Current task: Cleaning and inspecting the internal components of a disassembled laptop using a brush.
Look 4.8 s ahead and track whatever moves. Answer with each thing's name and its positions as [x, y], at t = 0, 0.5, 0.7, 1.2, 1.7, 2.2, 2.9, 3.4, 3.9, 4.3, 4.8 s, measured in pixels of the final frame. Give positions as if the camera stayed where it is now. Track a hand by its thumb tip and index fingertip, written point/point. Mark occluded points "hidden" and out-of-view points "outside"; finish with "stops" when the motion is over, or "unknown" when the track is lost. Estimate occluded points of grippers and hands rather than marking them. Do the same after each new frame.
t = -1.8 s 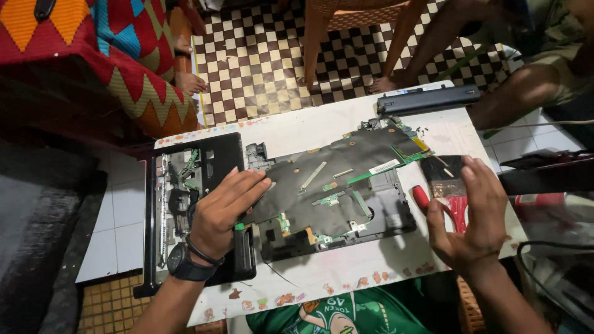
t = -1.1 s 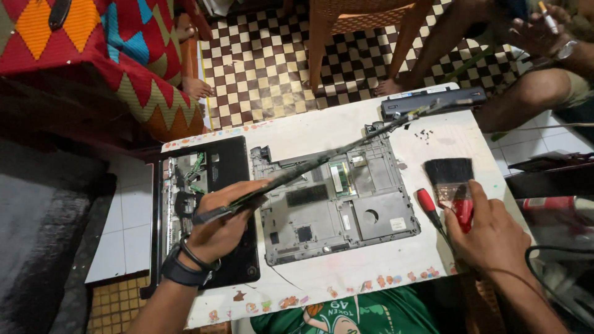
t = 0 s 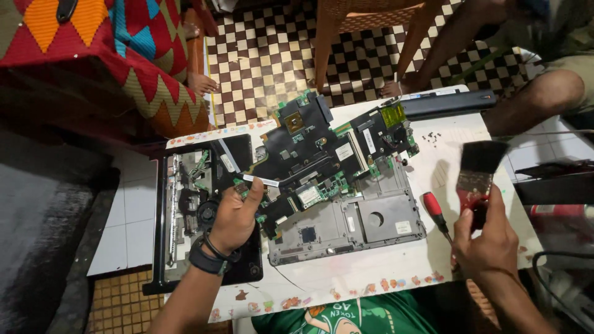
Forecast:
laptop motherboard: [320, 163] [319, 162] [322, 159] [319, 166] [336, 158] [321, 159] [324, 153] [294, 163] [302, 165] stops
red-handled paintbrush: [475, 190] [423, 215] [410, 216] [360, 161] [336, 194] [310, 255] [321, 208] [358, 168] [351, 185] [340, 219] [378, 191]
small wireless card with white label: [309, 196] [311, 193] [314, 194] [323, 200] [319, 195] [316, 191] [307, 196] [301, 199] stops
left hand: [259, 182]/[253, 203] [255, 179]/[250, 206] [257, 179]/[255, 206] [265, 183]/[264, 208] [264, 178]/[264, 203] [256, 177]/[256, 192] [258, 183]/[260, 201] [243, 183]/[241, 210] [238, 185]/[234, 211] stops
right hand: [467, 215]/[492, 181] [443, 253]/[424, 220] [400, 254]/[413, 233] [357, 187]/[368, 160] [340, 220]/[339, 197] [320, 279]/[309, 268] [322, 208]/[318, 199] [364, 151]/[361, 151] [357, 200]/[352, 187] [341, 232]/[333, 224] [385, 192]/[374, 184]

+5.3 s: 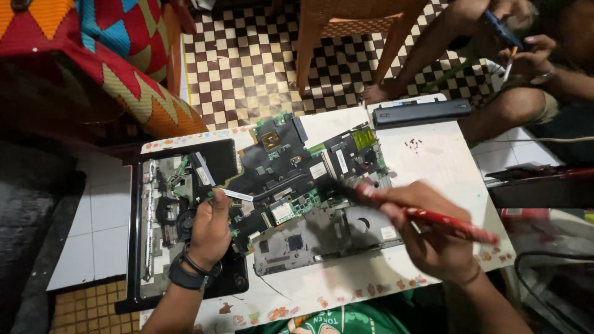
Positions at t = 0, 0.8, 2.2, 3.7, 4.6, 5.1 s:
laptop motherboard: [292, 176] [290, 176] [309, 175] [283, 179] [313, 201] [315, 200]
red-handled paintbrush: [381, 199] [410, 173] [318, 206] [442, 210] [435, 205] [426, 199]
small wireless card with white label: [282, 212] [279, 212] hidden [274, 215] [285, 230] [292, 230]
left hand: [220, 192]/[215, 217] [213, 193]/[211, 219] [239, 195]/[235, 223] [205, 194]/[201, 225] [229, 189]/[217, 219] [254, 192]/[236, 224]
right hand: [389, 210]/[375, 196] [411, 191]/[411, 173] [326, 236]/[315, 209] [462, 181]/[450, 195] [415, 200]/[418, 211] [410, 206]/[418, 220]

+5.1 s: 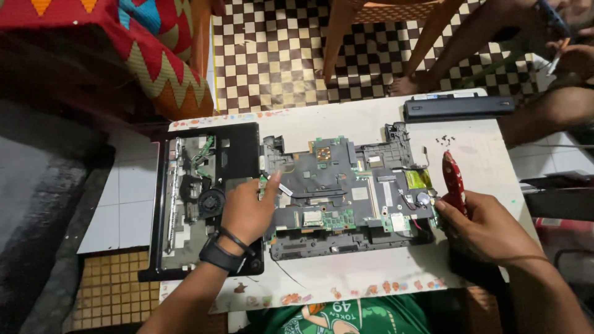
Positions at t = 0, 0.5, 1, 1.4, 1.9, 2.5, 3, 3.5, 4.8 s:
red-handled paintbrush: [457, 199] [451, 198] [443, 191] [437, 193] [436, 193] [518, 189] [504, 203] [549, 203] [508, 200]
left hand: [278, 177]/[258, 207] [287, 179]/[264, 199] [291, 181]/[265, 197] [294, 183]/[268, 201] [294, 184]/[268, 200] [312, 228]/[301, 208] [320, 242]/[318, 217] [320, 241]/[315, 217] [317, 247]/[310, 224]
right hand: [438, 205]/[445, 221] [437, 206]/[446, 222] [439, 210]/[441, 216] [439, 216]/[443, 215] [441, 214]/[443, 217] [505, 187]/[499, 173] [482, 204]/[474, 185] [528, 203]/[516, 188] [501, 240]/[496, 210]

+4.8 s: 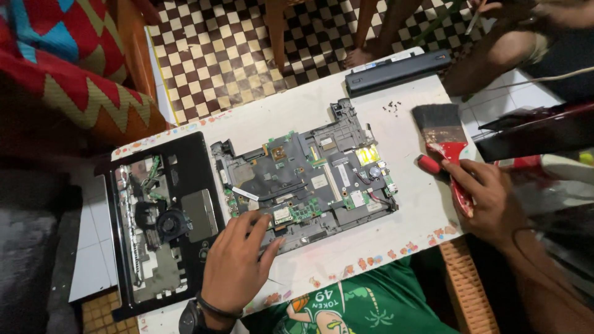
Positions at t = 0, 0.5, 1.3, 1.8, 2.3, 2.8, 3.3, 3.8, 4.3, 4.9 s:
small wireless card with white label: [282, 215] [282, 215] [282, 216] [284, 216] [283, 215] [283, 213] [281, 213] [281, 215] [276, 216] [266, 219]
red and black screwdriver: [434, 168] [434, 168] [434, 168] [434, 168] [427, 170] [419, 171] [410, 173] [369, 195] [411, 173] [410, 168]
left hand: [279, 240]/[268, 220] [274, 236]/[264, 211] [280, 226]/[275, 215] [286, 231]/[277, 215] [283, 228]/[275, 215] [282, 226]/[274, 216] [282, 225]/[270, 215] [281, 224]/[271, 216] [281, 223]/[274, 207] [257, 227]/[272, 203]
right hand: [459, 189]/[447, 162] [451, 212]/[450, 166] [458, 195]/[446, 165] [442, 193]/[450, 160] [420, 170]/[420, 157] [426, 177]/[418, 153] [419, 180]/[410, 157] [379, 202]/[369, 176] [404, 176]/[407, 155] [409, 171]/[411, 151]

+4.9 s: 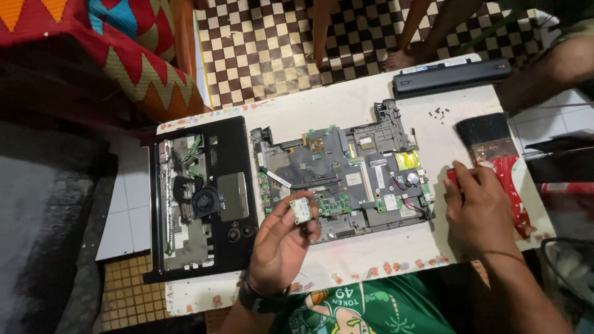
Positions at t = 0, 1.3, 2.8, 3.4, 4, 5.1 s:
red-handled paintbrush: [497, 161] [501, 156] [394, 188] [391, 192] [388, 194] [384, 189]
small wireless card with white label: [301, 211] [305, 208] [312, 204] [309, 203] [312, 201] [314, 203]
red and black screwdriver: [454, 180] [459, 199] stops
left hand: [294, 217]/[309, 196] [297, 215]/[312, 192] [302, 209]/[320, 190] [300, 207]/[316, 187] [303, 207]/[317, 187] [305, 209]/[318, 190]
right hand: [449, 183]/[454, 163] [501, 175]/[509, 152] [411, 223]/[395, 190] [413, 228]/[395, 194] [409, 221]/[394, 195] [406, 221]/[388, 189]

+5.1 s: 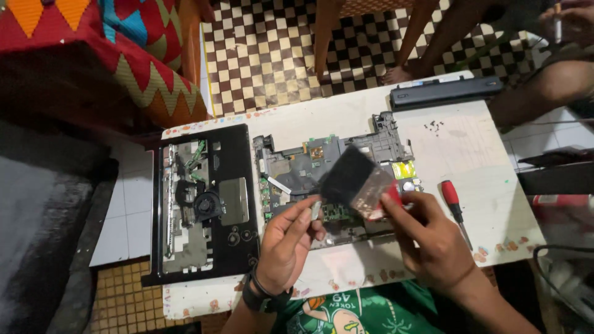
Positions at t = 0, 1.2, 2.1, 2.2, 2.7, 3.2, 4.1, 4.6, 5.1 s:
red-handled paintbrush: [382, 197] [367, 210] [362, 218] [373, 207] [366, 210] [363, 217] [364, 205] [354, 216] [347, 222]
small wireless card with white label: [315, 210] [304, 203] [307, 205] [307, 205] hidden hidden [300, 197] hidden hidden
left hand: [306, 215]/[319, 197] [299, 206]/[305, 192] [300, 210]/[311, 193] [301, 210]/[311, 193] [309, 218]/[312, 193] [304, 213]/[308, 193] [294, 206]/[299, 186] [293, 209]/[300, 188] [286, 207]/[301, 190]
right hand: [403, 229]/[386, 197] [389, 245]/[375, 209] [381, 262]/[366, 221] [394, 236]/[376, 208] [392, 241]/[371, 212] [386, 244]/[367, 218] [391, 240]/[368, 203] [390, 251]/[360, 213] [378, 249]/[350, 222]

